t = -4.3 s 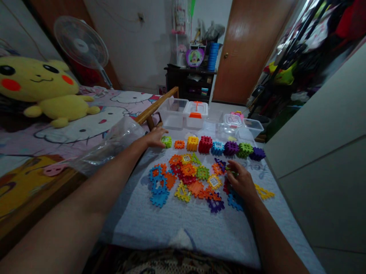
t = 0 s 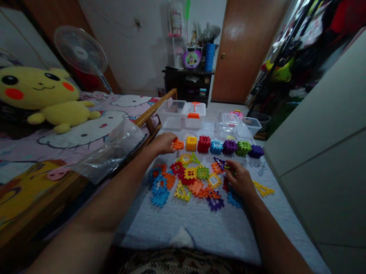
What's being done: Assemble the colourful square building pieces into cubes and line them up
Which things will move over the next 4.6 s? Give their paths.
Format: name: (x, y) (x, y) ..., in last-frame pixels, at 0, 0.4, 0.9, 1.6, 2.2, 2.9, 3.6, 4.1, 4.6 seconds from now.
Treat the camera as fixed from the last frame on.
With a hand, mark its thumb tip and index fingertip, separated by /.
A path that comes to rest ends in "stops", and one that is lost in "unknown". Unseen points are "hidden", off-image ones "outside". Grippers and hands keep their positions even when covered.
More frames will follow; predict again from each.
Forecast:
yellow square frame piece: (185, 159) (185, 159) (185, 159) (187, 161) (182, 168) hidden hidden hidden (188, 168)
left hand: (175, 151)/(176, 142) (179, 150)/(178, 143) (178, 151)/(180, 142) (184, 163)/(186, 162) (180, 165)/(186, 161) (193, 179)/(193, 179) (189, 168)/(196, 165) (193, 184)/(197, 167) (191, 177)/(195, 159)

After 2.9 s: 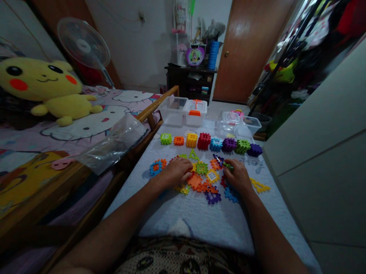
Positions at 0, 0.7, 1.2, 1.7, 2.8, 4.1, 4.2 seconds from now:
yellow square window piece: (190, 169) (192, 163) (191, 170) (189, 164) (183, 162) (192, 134) (193, 134)
yellow square frame piece: hidden hidden hidden (188, 163) (182, 164) (192, 136) (192, 136)
left hand: (192, 174)/(192, 174) (188, 163)/(195, 160) (192, 178)/(196, 162) (190, 171)/(194, 155) (180, 162)/(187, 162) (188, 140)/(191, 134) (189, 140)/(192, 135)

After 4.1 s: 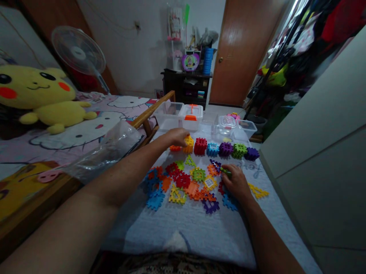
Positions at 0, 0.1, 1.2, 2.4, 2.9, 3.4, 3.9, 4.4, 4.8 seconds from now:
blue square frame piece: hidden hidden (157, 187) (168, 183) (187, 178) (189, 178) (186, 179) (193, 179) (207, 175)
blue square arch piece: hidden hidden (152, 174) (161, 180) (164, 181) (167, 181) (169, 181) (167, 182) (191, 178)
red square lattice piece: (183, 180) (183, 180) (183, 180) (188, 179) (193, 180) (193, 180) (194, 181) (194, 182) (209, 174)
solid blue square piece: (155, 200) (155, 200) (156, 200) (172, 186) stops
solid orange square piece: (165, 183) (165, 183) (165, 183) (178, 173) stops
left hand: (185, 146)/(187, 140) (185, 146)/(189, 140) (154, 212)/(160, 173) (168, 193)/(167, 179) (187, 177)/(193, 172) (195, 165)/(196, 166) (172, 186)/(178, 176) (168, 188)/(170, 186) (190, 177)/(193, 176)
right hand: (224, 173)/(220, 168) (223, 173)/(220, 168) (223, 173)/(220, 169) (222, 173)/(220, 169) (223, 173)/(220, 169) (220, 175)/(216, 169) (197, 192)/(188, 181) (200, 186)/(195, 183) (212, 173)/(210, 167)

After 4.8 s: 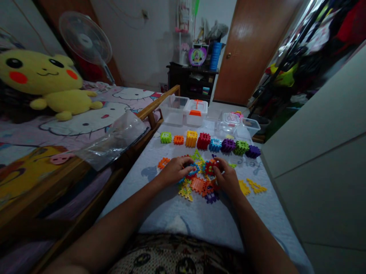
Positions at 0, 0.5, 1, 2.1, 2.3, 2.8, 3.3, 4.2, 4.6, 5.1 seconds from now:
blue square frame piece: (209, 168) (212, 169) (211, 167) (197, 170) (197, 170) (201, 166) (217, 141) stops
blue square arch piece: (193, 170) (197, 171) (197, 171) (196, 171) (196, 172) (200, 167) (216, 143) hidden hidden hidden
red square lattice piece: (210, 167) (214, 168) (224, 168) stops
left hand: (193, 168)/(195, 168) (183, 157)/(185, 153) (180, 159)/(180, 158) (174, 152)/(175, 153) (174, 152)/(175, 153) stops
right hand: (214, 167)/(211, 161) (218, 167)/(214, 161) (228, 165)/(227, 162) (200, 175)/(194, 164) (200, 176)/(194, 163) (204, 171)/(197, 156) (219, 145)/(215, 134) (220, 163)/(216, 155) (211, 170)/(206, 167) (216, 163)/(214, 156)

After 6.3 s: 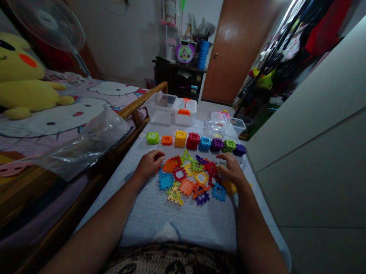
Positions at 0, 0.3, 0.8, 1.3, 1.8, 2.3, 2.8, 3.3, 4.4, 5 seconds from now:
green square lattice piece: (196, 166) (195, 165) (197, 169) (199, 164) (231, 144) stops
red square lattice piece: (211, 169) hidden hidden hidden (212, 171) (212, 171) (212, 171) (210, 165) (209, 165) (197, 174)
right hand: (219, 166)/(215, 159) (199, 171)/(193, 159) (198, 176)/(192, 161) (198, 171)/(197, 153) (231, 150)/(230, 136) (232, 148)/(227, 136) (225, 157)/(221, 146) (210, 170)/(208, 157) (215, 171)/(218, 172) (194, 181)/(198, 172)

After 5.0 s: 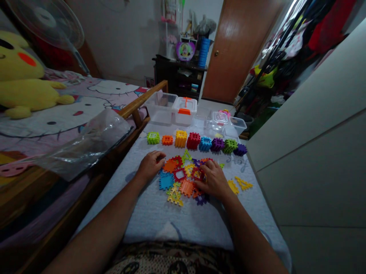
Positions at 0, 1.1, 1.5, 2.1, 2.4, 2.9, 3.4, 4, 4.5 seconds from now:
red square lattice piece: (198, 174) (210, 166) (211, 166) (212, 164) (213, 164) (213, 164) (212, 165) (197, 138) (195, 135)
right hand: (195, 181)/(198, 172) (207, 170)/(213, 163) (207, 169)/(213, 163) (209, 168)/(214, 162) (209, 168)/(215, 160) (208, 167)/(217, 161) (210, 167)/(216, 163) (198, 143)/(200, 135) (196, 140)/(197, 129)

